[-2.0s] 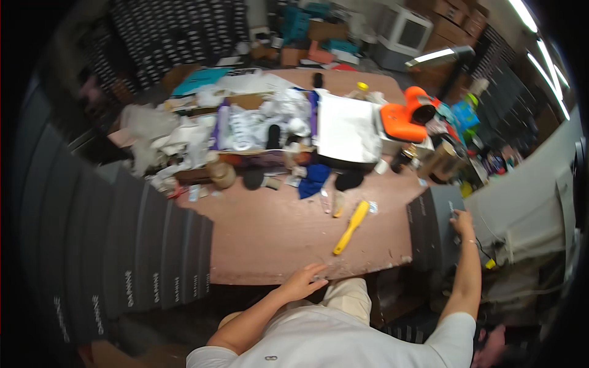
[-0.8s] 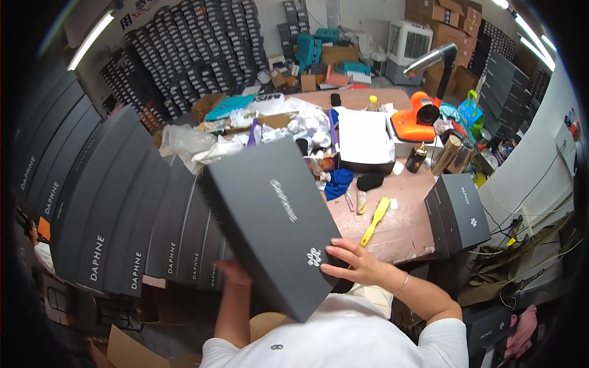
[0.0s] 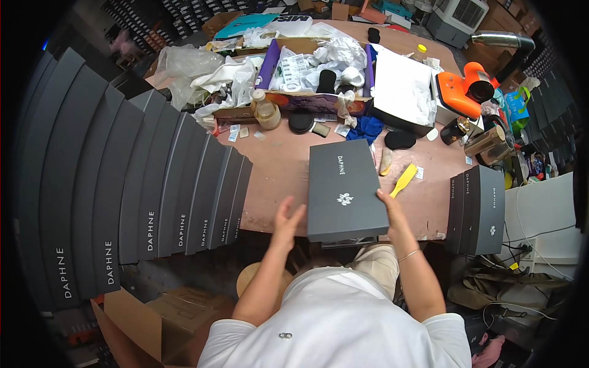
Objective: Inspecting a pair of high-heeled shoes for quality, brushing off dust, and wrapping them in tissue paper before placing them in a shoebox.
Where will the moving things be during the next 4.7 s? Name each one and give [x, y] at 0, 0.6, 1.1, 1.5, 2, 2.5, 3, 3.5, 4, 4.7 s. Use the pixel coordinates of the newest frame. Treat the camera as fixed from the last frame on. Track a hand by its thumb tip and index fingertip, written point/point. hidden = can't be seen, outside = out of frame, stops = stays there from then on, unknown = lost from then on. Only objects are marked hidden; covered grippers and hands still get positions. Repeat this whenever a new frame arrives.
dark gray shoebox lid: [345, 189] [276, 196] stops
gray shoebox base: [344, 240] [345, 194] stops
black high-heeled shoe: hidden [344, 180] [357, 190] [348, 189] [305, 181] [300, 163] [384, 182] [310, 219] [318, 224] [314, 215]
white tissue shoe bag: hidden [342, 178] [354, 191] [346, 187] [305, 181] [306, 204] [278, 160] [271, 175] stops
crumpled white paper stuffing: hidden hidden hidden hidden hidden hidden [371, 169] [311, 203] [352, 184] [352, 184]
left hand: [298, 205]/[295, 198] [343, 215]/[344, 198] [341, 213]/[341, 207] [336, 214]/[335, 205] [292, 212]/[319, 209] [291, 217]/[303, 202] [249, 195]/[247, 186] [290, 208]/[320, 215] [294, 207]/[317, 205] [295, 217]/[312, 209]
right hand: [372, 190]/[366, 195] [355, 191]/[355, 178] [364, 185]/[361, 179] [358, 184]/[353, 183] [345, 200]/[347, 187] [350, 231]/[352, 215] [403, 198]/[414, 185] [335, 235]/[333, 215] [317, 217]/[318, 209] [292, 210]/[308, 213]

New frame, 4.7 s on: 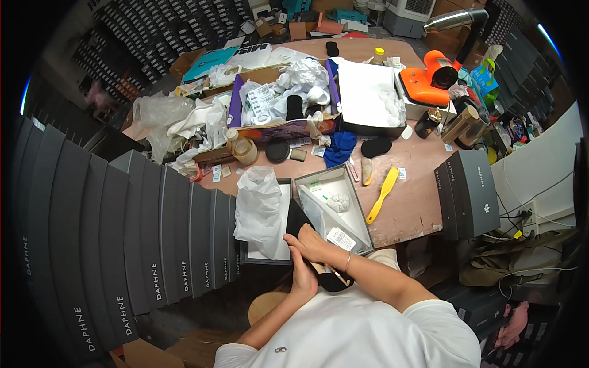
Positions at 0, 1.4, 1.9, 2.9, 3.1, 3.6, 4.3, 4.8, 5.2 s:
black high-heeled shoe: [306, 237] [314, 256] [309, 237] [311, 246] [308, 243] [317, 242] [304, 247] [306, 243] [309, 246]
crumpled white paper stuffing: [338, 202] [338, 202] [338, 202] [338, 202] [338, 202] [338, 202] [340, 199] [302, 232] [303, 227]
left hand: [288, 243]/[303, 232] [291, 234]/[310, 235] [287, 237]/[315, 230] [286, 246]/[309, 240] [283, 243]/[303, 234] [290, 247]/[311, 240] [297, 244]/[311, 246] [295, 238]/[315, 240] [298, 242]/[316, 242]
right hand: [284, 237]/[301, 236] [322, 255]/[321, 254] [344, 175]/[344, 171] [315, 264]/[315, 259] [320, 250]/[323, 245] [306, 252]/[309, 247] [339, 205]/[338, 195] [312, 242]/[307, 232] [301, 231]/[309, 213]

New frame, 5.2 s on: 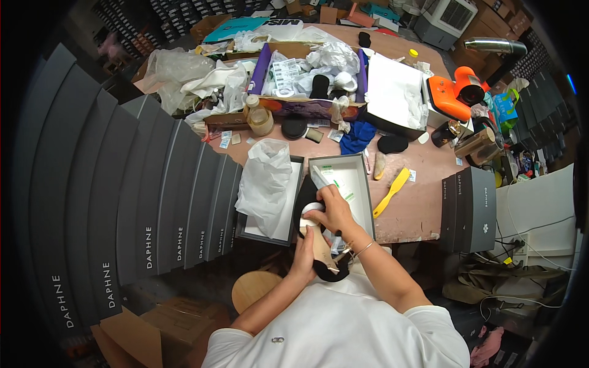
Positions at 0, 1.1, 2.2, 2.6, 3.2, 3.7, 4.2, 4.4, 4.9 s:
black high-heeled shoe: [317, 232] [258, 199] stops
black high-heeled shoe: hidden [326, 231] [372, 236] [410, 183] [315, 226] [313, 229] [309, 230] [311, 237] [312, 237]
white tissue shoe bag: [336, 212] [328, 231] [313, 222] [351, 191] [348, 203] stops
crumpled white paper stuffing: hidden hidden hidden [404, 167] [305, 207] [310, 217] [343, 194] stops
left hand: [304, 226]/[320, 229] [302, 208]/[284, 192] [261, 208]/[263, 197] [351, 219]/[355, 205] [299, 221]/[326, 219] [288, 222]/[315, 217] [287, 224]/[310, 220] [286, 226]/[305, 221] [292, 225]/[310, 222]
right hand: [309, 215]/[320, 197] [327, 242]/[340, 235] [400, 238]/[391, 228] [413, 221]/[426, 211] [310, 218]/[309, 207] [320, 229]/[324, 224] [309, 223]/[313, 217] [311, 233]/[314, 229] [313, 234]/[315, 231]

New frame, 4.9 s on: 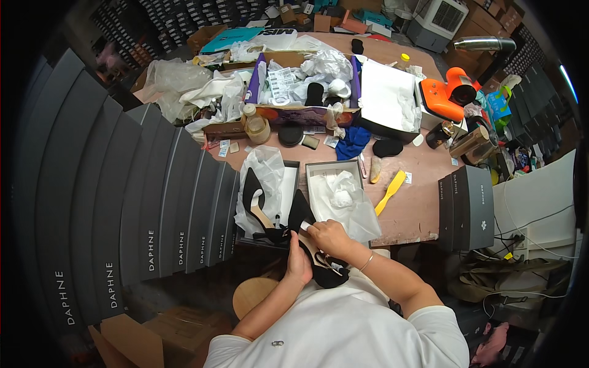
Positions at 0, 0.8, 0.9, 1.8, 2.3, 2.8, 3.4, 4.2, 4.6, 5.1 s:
black high-heeled shoe: [311, 241] [311, 248] [315, 250] [321, 250] [309, 234] [313, 238] [310, 234] [342, 232] [340, 230] [323, 224]
yellow shoe brush: [390, 192] [390, 192] [390, 192] [390, 192] [390, 192] [390, 192] [390, 192] [390, 192] [387, 196] [402, 171]
crumpled white paper stuffing: [341, 199] [341, 199] [341, 199] [341, 199] [341, 199] [341, 199] [336, 198] [343, 213] [339, 216] hidden
left hand: [291, 229]/[309, 226] [287, 213]/[303, 213] [289, 207]/[301, 210] [305, 212]/[313, 209] [291, 227]/[313, 228] [308, 233]/[319, 233] [293, 223]/[316, 225] [331, 224]/[353, 233] [337, 213]/[349, 225] [321, 221]/[320, 202]
right hand: [312, 238]/[314, 235] [287, 239]/[301, 240] [286, 245]/[300, 242] [316, 265]/[312, 257] [337, 176]/[341, 175] [326, 218]/[326, 212] [332, 212]/[333, 193] [344, 221]/[347, 207] [380, 197]/[399, 187] [396, 181]/[391, 165]

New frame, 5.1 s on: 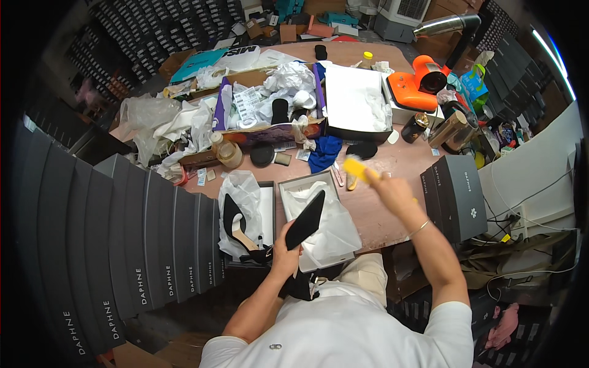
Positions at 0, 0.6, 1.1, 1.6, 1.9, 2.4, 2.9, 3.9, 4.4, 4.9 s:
black high-heeled shoe: [239, 229] [239, 229] [239, 229] [239, 229] [239, 229] [239, 229] [239, 229] [265, 226] [277, 252] [284, 256]
black high-heeled shoe: [301, 241] [277, 265] [272, 241] [269, 239] [288, 228] [302, 246] [286, 236] [322, 216] [311, 239] [318, 242]
yellow shoe brush: [370, 177] [315, 209] [328, 197] [319, 220] [306, 212] [339, 190] [369, 189] [379, 193] stops
left hand: [298, 238]/[295, 220] [281, 250]/[300, 261] [277, 227]/[291, 224] [267, 220]/[282, 220] [273, 235]/[265, 221] [295, 259]/[293, 249] [268, 212]/[279, 211] [265, 252]/[267, 240] [279, 257]/[291, 248] [267, 230]/[292, 229]
right hand: [368, 187]/[359, 171] [326, 234]/[313, 220] [337, 216]/[330, 199] [318, 269]/[324, 215] [305, 240]/[298, 216] [341, 228]/[333, 208] [368, 194]/[372, 180] [330, 236]/[321, 227] [323, 244]/[314, 246] [327, 227]/[315, 236]

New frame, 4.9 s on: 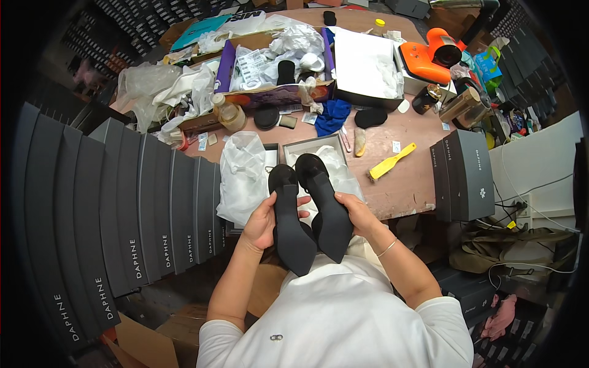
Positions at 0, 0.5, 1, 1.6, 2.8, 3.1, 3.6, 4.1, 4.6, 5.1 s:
black high-heeled shoe: [290, 221] [287, 218] [281, 217] [248, 181] [277, 197] [278, 200] [305, 219] [301, 231] [325, 240] [344, 255]
black high-heeled shoe: [327, 208] [324, 206] [317, 203] [311, 176] [319, 194] [320, 195] [314, 185] stops
crumpled white paper stuffing: hidden hidden hidden [309, 161] [321, 186] [321, 185] hidden hidden hidden hidden
left hand: [273, 192]/[299, 192] [270, 190]/[297, 189] [263, 193]/[291, 193] [256, 207]/[267, 196] [269, 209]/[277, 198] [270, 211]/[279, 201] [290, 230]/[299, 222] [290, 237]/[302, 233] [307, 228]/[326, 229] [309, 251]/[332, 256]
right hand: [337, 192]/[324, 201] [337, 192]/[322, 200] [327, 200]/[314, 202] [326, 194]/[315, 184] [329, 217]/[323, 209] [331, 217]/[326, 208] [297, 264]/[302, 231] [308, 271]/[312, 245] [317, 254]/[307, 220] [313, 281]/[301, 258]

